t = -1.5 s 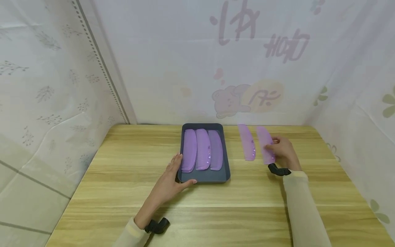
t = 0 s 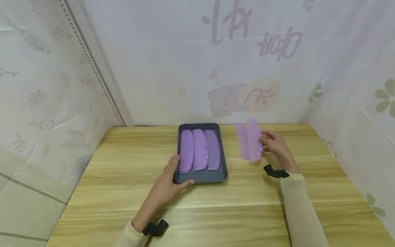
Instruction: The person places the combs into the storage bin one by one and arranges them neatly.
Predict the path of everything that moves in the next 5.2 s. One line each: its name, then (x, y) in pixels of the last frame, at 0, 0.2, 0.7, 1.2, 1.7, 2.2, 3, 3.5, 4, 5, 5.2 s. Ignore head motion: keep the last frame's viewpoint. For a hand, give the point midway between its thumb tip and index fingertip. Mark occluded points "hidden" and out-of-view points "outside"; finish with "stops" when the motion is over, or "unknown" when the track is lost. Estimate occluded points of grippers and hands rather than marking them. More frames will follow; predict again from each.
translucent purple comb: (254, 140) (251, 140) (244, 139) (238, 139) (231, 140) (224, 142) (213, 148) stops
right hand: (255, 135) (252, 135) (245, 135) (239, 135) (231, 136) (224, 136) (220, 136) (226, 133) (230, 132) (240, 137) (242, 139)

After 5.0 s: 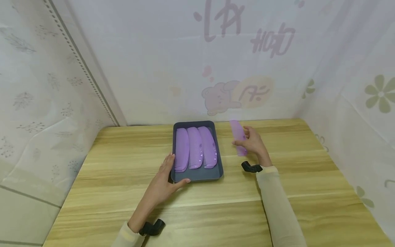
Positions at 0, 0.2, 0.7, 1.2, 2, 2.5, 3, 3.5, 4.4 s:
translucent purple comb: (239, 138) (239, 138) (239, 139) (239, 140) (236, 135) (231, 134) (224, 136) (219, 138) (208, 146)
right hand: (235, 135) (237, 136) (238, 138) (239, 137) (237, 133) (232, 131) (224, 133) (219, 134) unknown

